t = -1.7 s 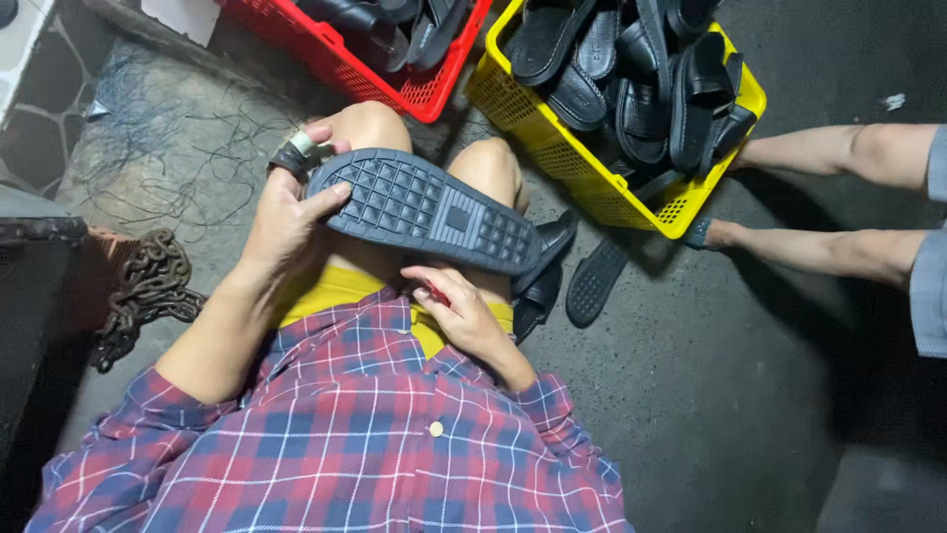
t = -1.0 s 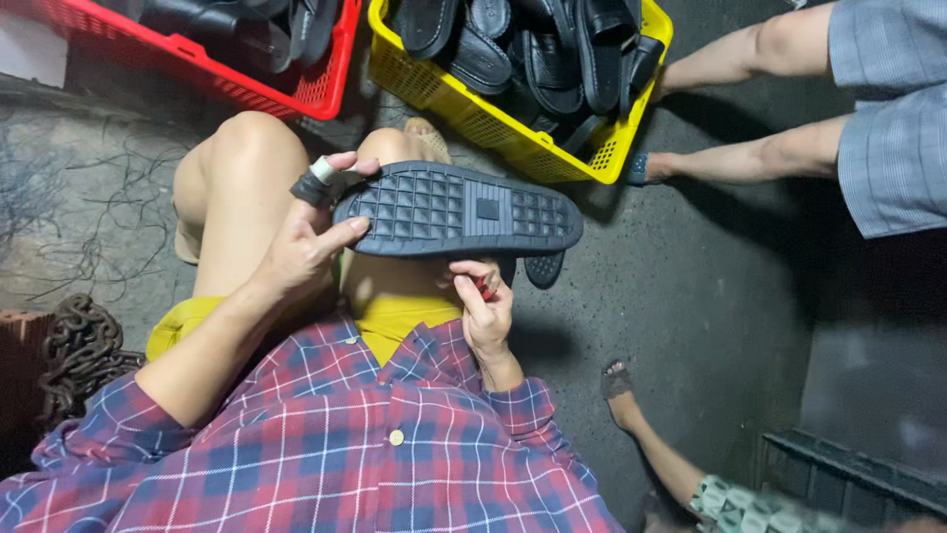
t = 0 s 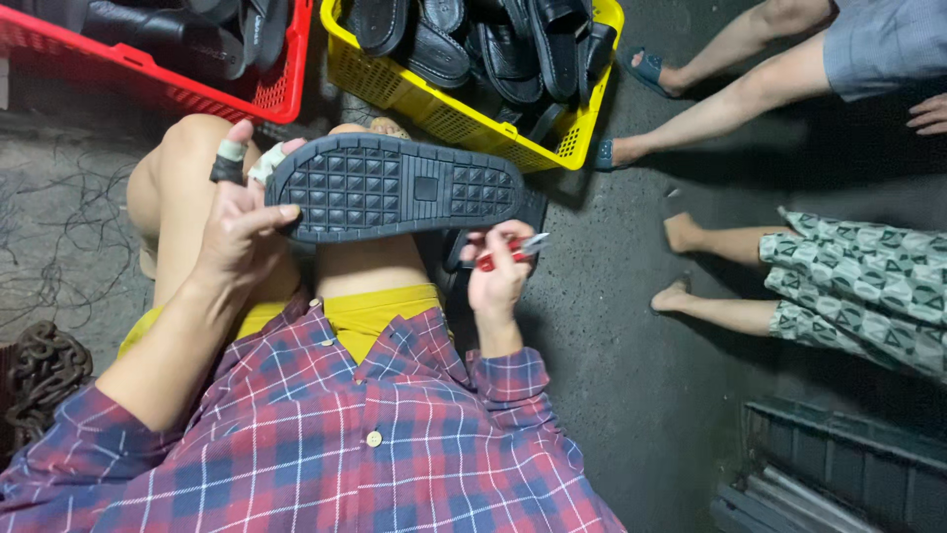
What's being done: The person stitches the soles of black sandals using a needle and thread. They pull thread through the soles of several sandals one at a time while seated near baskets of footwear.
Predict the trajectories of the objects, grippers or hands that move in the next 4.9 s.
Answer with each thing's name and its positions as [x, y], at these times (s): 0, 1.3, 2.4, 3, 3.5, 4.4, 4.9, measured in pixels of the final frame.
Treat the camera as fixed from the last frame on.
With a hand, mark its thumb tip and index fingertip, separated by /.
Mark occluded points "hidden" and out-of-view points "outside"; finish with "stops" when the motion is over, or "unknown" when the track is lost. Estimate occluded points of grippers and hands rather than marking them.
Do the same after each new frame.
red-handled thread snips: [511, 252] [464, 135] [346, 291] [405, 198] [407, 200] [387, 179] [375, 167]
black slide sandal: [397, 188] [508, 254] [508, 254] hidden hidden hidden hidden
black slide sandal: [379, 19] [379, 19] [290, 113] [332, 221] [325, 240] [302, 234] [308, 227]
left hand: [298, 208]/[249, 128] [297, 133]/[282, 85] [321, 216]/[297, 169] [347, 299]/[329, 240] [335, 306]/[314, 277] [329, 157]/[306, 173] [317, 140]/[294, 134]
right hand: [492, 232]/[501, 228] [446, 125]/[445, 128] [314, 290]/[303, 248] [359, 222]/[385, 137] [369, 208]/[369, 164] [412, 139]/[387, 123] [356, 172]/[360, 142]

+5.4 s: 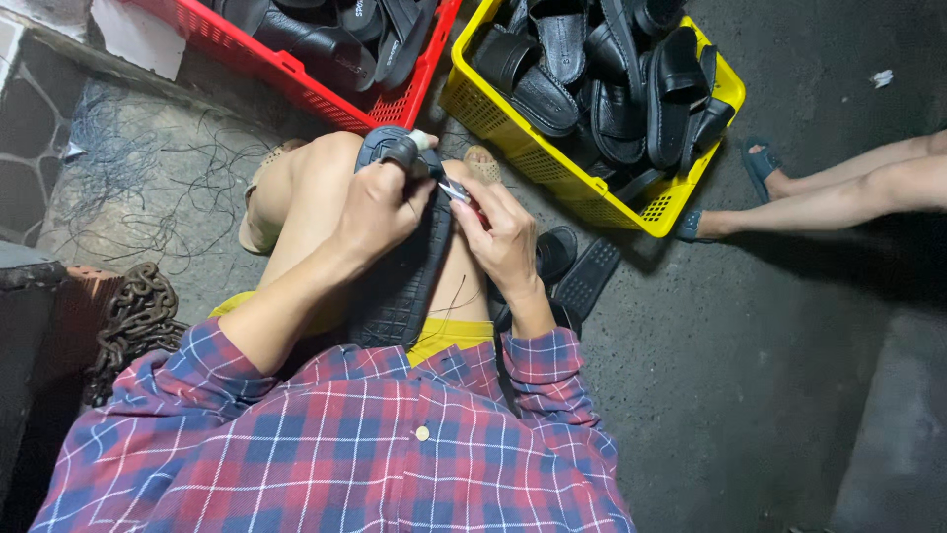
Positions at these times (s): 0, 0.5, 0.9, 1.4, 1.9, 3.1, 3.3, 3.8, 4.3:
red-handled thread snips: [465, 201] [448, 195] [467, 204] [495, 268] [465, 140] [412, 235] [390, 228] [373, 223] [395, 232]
black slide sandal: [402, 244] [396, 241] [396, 244] [388, 242] [397, 233] [409, 286] stops
left hand: [439, 177]/[435, 159] [424, 181]/[424, 143] [425, 188]/[419, 158] [394, 271]/[407, 244] [292, 248]/[303, 201] [350, 214]/[341, 217] [351, 211]/[340, 210] [354, 209]/[344, 196] [335, 209]/[329, 221]
right hand: [454, 200]/[461, 180] [439, 194]/[443, 175] [453, 201]/[450, 186] [461, 275]/[462, 246] [421, 147]/[435, 118] [393, 237]/[395, 213] [384, 232]/[384, 210] [374, 226]/[372, 219] [382, 235]/[383, 213]

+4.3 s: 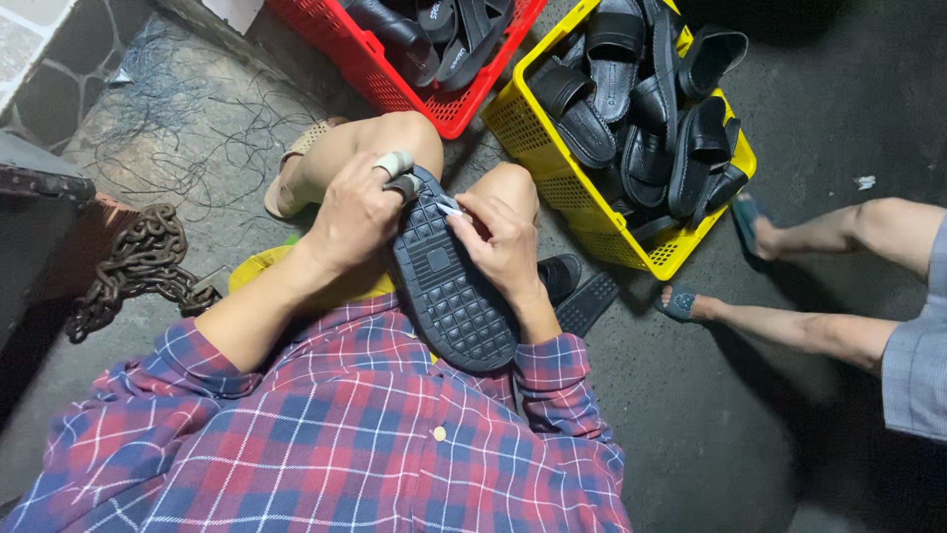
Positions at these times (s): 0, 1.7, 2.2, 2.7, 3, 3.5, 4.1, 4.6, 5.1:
red-handled thread snips: [462, 218] [624, 303] [613, 172] [526, 274] [468, 327] [515, 290] [524, 318] [433, 321] [408, 276]
black slide sandal: [448, 272] [575, 308] hidden hidden hidden hidden hidden hidden hidden
black slide sandal: [571, 111] [571, 111] [571, 111] [531, 170] [479, 198] [465, 237] [464, 230] [456, 232] [456, 225]
right hand: [450, 217]/[455, 198] [616, 293]/[617, 294] [603, 154]/[604, 170] [527, 231]/[527, 219] [455, 311]/[452, 283] [502, 277]/[499, 256] [503, 288]/[499, 269] [429, 325]/[427, 294] [405, 286]/[409, 266]

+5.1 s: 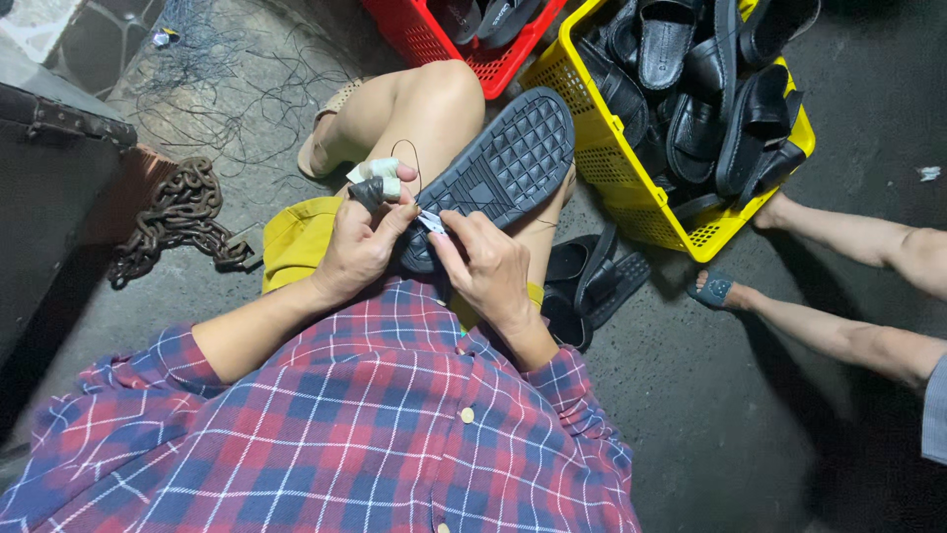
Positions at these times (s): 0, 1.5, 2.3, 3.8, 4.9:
red-handled thread snips: [436, 227] hidden [582, 193] [769, 359] [733, 84]
black slide sandal: [488, 178] [466, 194] [485, 190] [755, 291] hidden
black slide sandal: [719, 59] [719, 59] [719, 59] [719, 59] [747, 19]
left hand: [414, 206]/[412, 203] [585, 185]/[570, 172] [594, 132]/[594, 133] [355, 52]/[348, 20] [540, 129]/[533, 117]
right hand: [434, 236]/[439, 216] [594, 250]/[591, 234] [570, 186]/[581, 172] [751, 318]/[761, 339] [721, 83]/[745, 70]

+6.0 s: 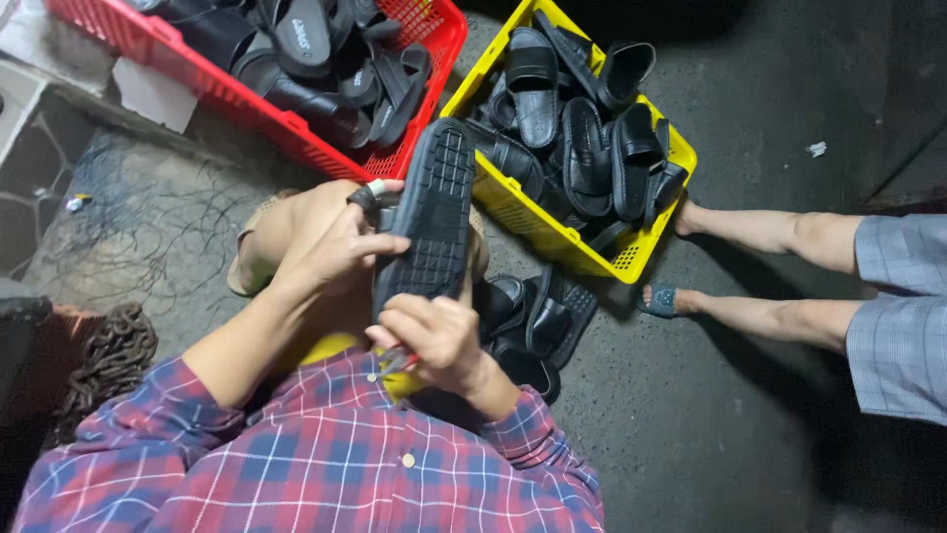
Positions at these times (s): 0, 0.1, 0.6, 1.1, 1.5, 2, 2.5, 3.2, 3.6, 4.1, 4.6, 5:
red-handled thread snips: [400, 361] [451, 346] [479, 265] [529, 260] [521, 275] [475, 285] [469, 278] [437, 357] [441, 361] [395, 355] [470, 214] [470, 341]
black slide sandal: [429, 222] [396, 258] [389, 307] [380, 314] [383, 314] [385, 314] [385, 315] [386, 299] [402, 295] [388, 299] [381, 295] [411, 301]
left hand: [411, 247]/[398, 183] [370, 275]/[377, 202] [377, 313]/[363, 278] [458, 280]/[461, 256] [449, 242]/[446, 233] [452, 231]/[457, 226] [453, 239]/[455, 237] [187, 250]/[189, 234] [332, 370]/[326, 356] [318, 312]/[323, 309] [302, 292]/[305, 288] [371, 220]/[368, 224]
right hand: [370, 327]/[378, 323] [417, 326]/[414, 314] [443, 275]/[464, 233] [489, 262]/[505, 231] [513, 264]/[514, 224] [462, 288]/[470, 270] [459, 273]/[462, 272] [440, 362]/[432, 347] [440, 367]/[423, 349] [369, 370]/[373, 332] [449, 204]/[447, 189] [450, 339]/[440, 325]

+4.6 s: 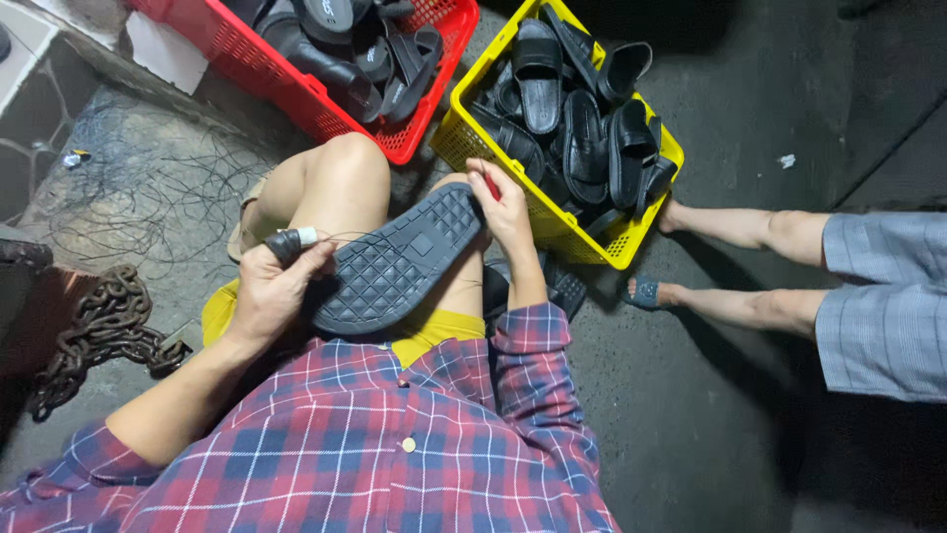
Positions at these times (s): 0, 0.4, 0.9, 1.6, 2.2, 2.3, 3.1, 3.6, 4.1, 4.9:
red-handled thread snips: [490, 184] [488, 301] [463, 230] [529, 275] [478, 245] [477, 244] [495, 212] [671, 234] [573, 279] [600, 228]
black slide sandal: [397, 261] [429, 264] [412, 245] [380, 265] [382, 257] [381, 256] [428, 252] [602, 161] hidden hidden
left hand: [333, 244]/[335, 241] [413, 170]/[410, 174] [334, 145]/[342, 152] [483, 210]/[483, 214] [466, 198]/[469, 204] [466, 200]/[469, 204] [447, 167]/[446, 177] [114, 208]/[120, 197] [277, 22]/[273, 18] [408, 209]/[407, 202]
right hand: [471, 173]/[468, 159] [469, 299]/[459, 286] [422, 235]/[441, 197] [541, 266]/[530, 245] [473, 248]/[480, 235] [473, 247]/[479, 236] [457, 215]/[465, 201] [649, 208]/[663, 211] [564, 271]/[567, 268] [625, 205]/[616, 219]

